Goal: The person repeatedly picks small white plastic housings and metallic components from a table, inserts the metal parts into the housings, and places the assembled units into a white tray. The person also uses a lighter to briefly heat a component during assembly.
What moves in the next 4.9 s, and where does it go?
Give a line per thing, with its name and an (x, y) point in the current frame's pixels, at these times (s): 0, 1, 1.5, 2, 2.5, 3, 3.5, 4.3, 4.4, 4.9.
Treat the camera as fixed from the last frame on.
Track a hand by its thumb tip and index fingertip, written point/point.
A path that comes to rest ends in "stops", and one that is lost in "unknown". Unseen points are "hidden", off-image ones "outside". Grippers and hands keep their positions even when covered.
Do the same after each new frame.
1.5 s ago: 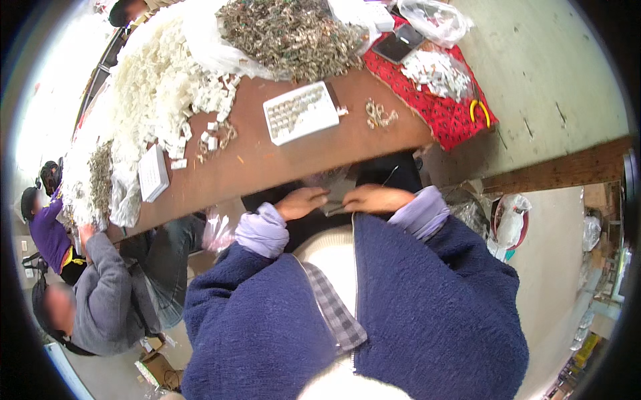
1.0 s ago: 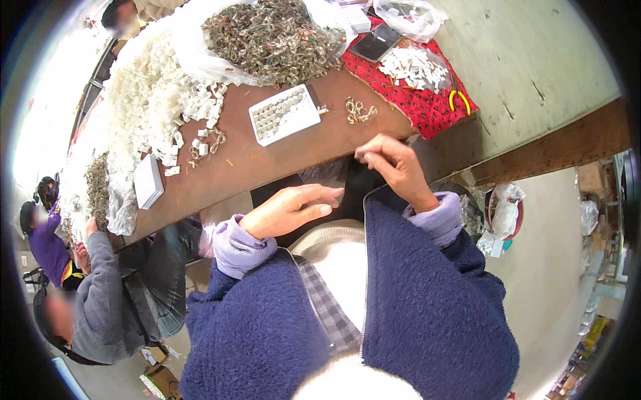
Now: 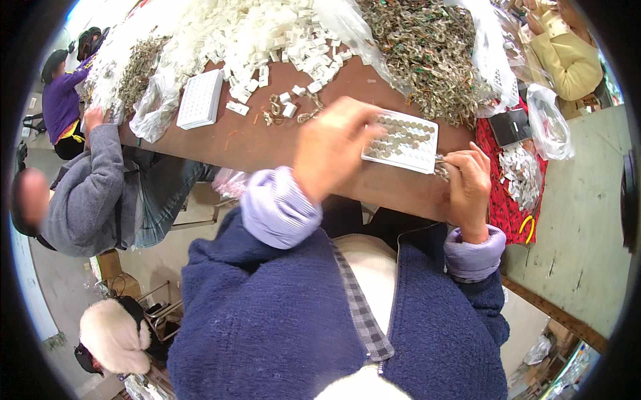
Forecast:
small white plastic housing: hidden (306, 62) (393, 132) (353, 134) (352, 105) (378, 132) (377, 143) (348, 130) (351, 129) (371, 135)
coiled wire light string with green circuit board: (441, 168) (478, 160) (419, 150) (435, 151) (440, 143) (388, 149) (392, 169) (378, 156) (373, 160) (372, 167)
left hand: (376, 129)/(378, 110) (318, 73)/(313, 64) (387, 148)/(386, 139) (358, 140)/(361, 138) (357, 115)/(358, 109) (379, 150)/(377, 137) (376, 159)/(372, 149) (343, 140)/(352, 132) (341, 137)/(351, 130) (362, 147)/(366, 132)
right hand: (450, 164)/(448, 161) (485, 164)/(482, 163) (434, 161)/(431, 159) (441, 152)/(441, 153) (448, 134)/(447, 135) (393, 152)/(395, 154) (390, 167)/(393, 163) (391, 144)/(391, 135) (390, 139)/(387, 131) (383, 148)/(387, 144)

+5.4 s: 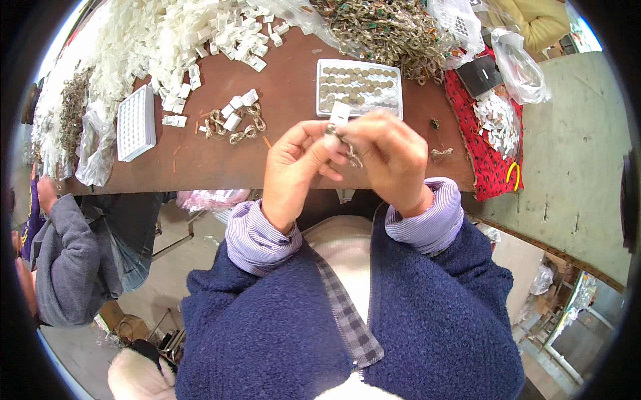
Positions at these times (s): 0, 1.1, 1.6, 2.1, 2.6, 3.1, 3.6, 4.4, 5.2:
small white plastic housing: (338, 120) (395, 136) (422, 147) (441, 137) (441, 152) (417, 154) (395, 144) (319, 133) hidden
coiled wire light string with green circuit board: (353, 156) (391, 172) (423, 169) (446, 155) (444, 173) (432, 170) hidden hidden hidden
left hand: (328, 138)/(335, 124) (381, 146)/(389, 143) (419, 152)/(419, 149) (438, 133)/(443, 133) (435, 144)/(441, 144) (411, 142)/(421, 141) (415, 149)/(419, 134) (349, 127)/(344, 107) (218, 38)/(216, 37)
right hand: (351, 132)/(347, 121) (411, 140)/(413, 125) (425, 168)/(439, 162) (474, 138)/(479, 137) (453, 157)/(461, 156) (433, 147)/(440, 144) (430, 161)/(433, 159) (393, 153)/(394, 151) (547, 79)/(537, 79)

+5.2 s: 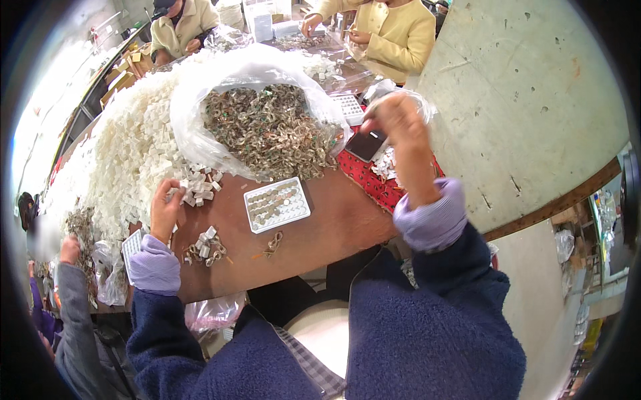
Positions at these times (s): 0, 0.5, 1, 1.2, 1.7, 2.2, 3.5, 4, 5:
small white plastic housing: hidden hidden (251, 261) (253, 261) (271, 263) (269, 272) (256, 259) (241, 255) hidden
small white plastic housing: (178, 192) (261, 237) (265, 243) (272, 244) (286, 248) (286, 249) (270, 232) (250, 230) (304, 241)
coiled wire light string with green circuit board: hidden (257, 255) (276, 249) (283, 255) (301, 250) (294, 278) (282, 269) (269, 246) (307, 271)
left hand: (180, 190)/(179, 189) (253, 246)/(257, 237) (273, 255)/(263, 249) (280, 255)/(268, 251) (293, 254)/(287, 255) (286, 261)/(285, 257) (270, 247)/(274, 239) (255, 242)/(254, 231) (299, 245)/(305, 238)
right hand: (379, 114)/(374, 120) (265, 256)/(267, 254) (280, 250)/(282, 249) (286, 255)/(288, 253) (309, 253)/(309, 248) (294, 265)/(291, 260) (283, 238)/(270, 233) (274, 221)/(269, 216) (312, 232)/(314, 225)

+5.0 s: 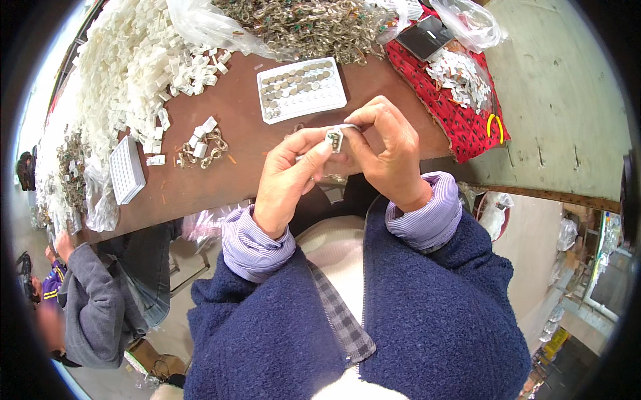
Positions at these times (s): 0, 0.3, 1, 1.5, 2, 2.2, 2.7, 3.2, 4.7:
small white plastic housing: hidden hidden hidden hidden (372, 135) (360, 142) (324, 166) (223, 187) hidden
small white plastic housing: (335, 139) (364, 131) (390, 115) (380, 121) (403, 133) (388, 137) (359, 156) (239, 185) (192, 96)
coiled wire light string with green circuit board: (333, 180) (346, 170) (390, 132) (390, 145) (422, 145) (401, 153) (319, 178) (243, 204) hidden
coiled wire light string with green circuit board: (292, 138) (292, 138) (292, 138) (292, 138) (292, 138) (292, 138) (292, 138) (289, 148) (306, 156)
left hand: (327, 145)/(336, 136) (359, 134)/(361, 128) (390, 116)/(393, 108) (376, 120)/(381, 113) (403, 141)/(401, 126) (386, 140)/(389, 130) (358, 168)/(357, 156) (216, 166)/(237, 167) (211, 92)/(196, 85)
right hand: (346, 129)/(352, 120) (369, 147)/(379, 138) (455, 125)/(451, 112) (449, 111)/(452, 107) (415, 131)/(418, 126) (398, 139)/(403, 136) (368, 163)/(373, 160) (299, 152)/(293, 143) (317, 158)/(315, 153)

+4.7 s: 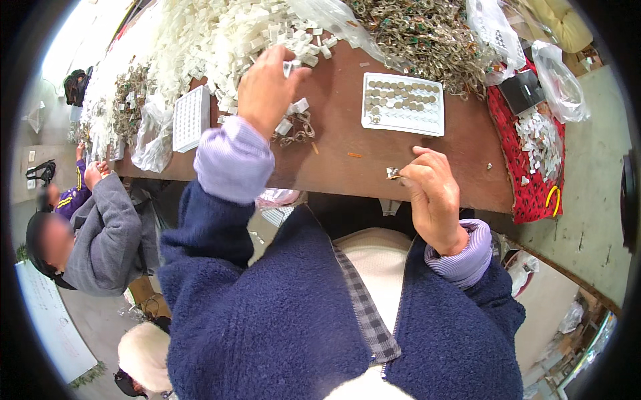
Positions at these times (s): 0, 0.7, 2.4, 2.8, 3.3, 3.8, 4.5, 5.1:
small white plastic housing: (287, 69) (319, 127) (368, 177) (363, 173) (360, 178) (330, 174) (332, 169) (312, 142)
small white plastic housing: hidden (365, 107) (406, 165) (396, 162) (398, 157) (365, 140) (365, 148) (341, 116)
coiled wire light string with green circuit board: (395, 174) (378, 134) (433, 191) (424, 194) (403, 177) (371, 172) (367, 185) (353, 151)
left hand: (309, 72)/(293, 59) (356, 126)/(355, 107) (406, 182)/(396, 178) (392, 169)/(394, 166) (388, 171)/(391, 162) (361, 165)/(365, 147) (356, 158)/(361, 152) (331, 124)/(343, 119)
right hand: (402, 178)/(403, 174) (386, 142)/(387, 144) (429, 188)/(434, 187) (414, 189)/(418, 189) (404, 179)/(404, 144) (377, 159)/(380, 158) (382, 153)/(385, 140) (392, 118)/(395, 112)

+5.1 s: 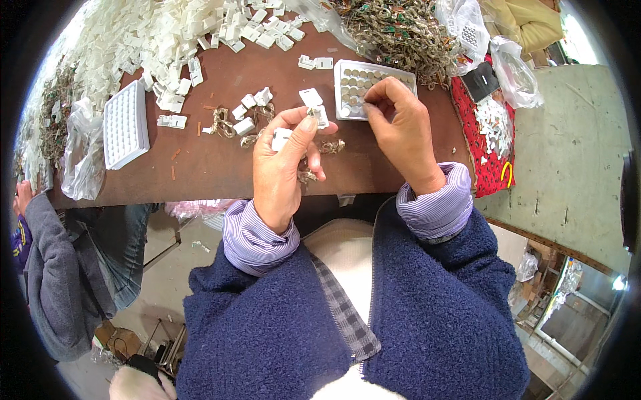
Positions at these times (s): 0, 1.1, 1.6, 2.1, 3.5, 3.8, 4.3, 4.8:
small white plastic housing: (281, 139) (352, 165) (285, 144) (344, 163) (346, 99) (342, 104) (336, 97) (347, 138)
small white plastic housing: (314, 107) (392, 142) (319, 112) (381, 144) (378, 95) (380, 91) (372, 75) hidden
coiled wire light string with green circuit board: (332, 147) (387, 185) (326, 151) (379, 179) (387, 105) (388, 115) (395, 109) (419, 125)
left hand: (306, 117)/(314, 111) (387, 167)/(385, 146) (316, 128)/(320, 120) (385, 165)/(378, 145) (372, 102)/(361, 88) (377, 103)/(371, 87) (370, 104)/(371, 86) (391, 158)/(384, 142)
right hand: (364, 108)/(368, 101) (399, 155)/(405, 147) (354, 107)/(352, 94) (391, 156)/(398, 150) (393, 111)/(400, 91) (378, 121)/(383, 97) (405, 115)/(406, 113) (421, 138)/(424, 133)

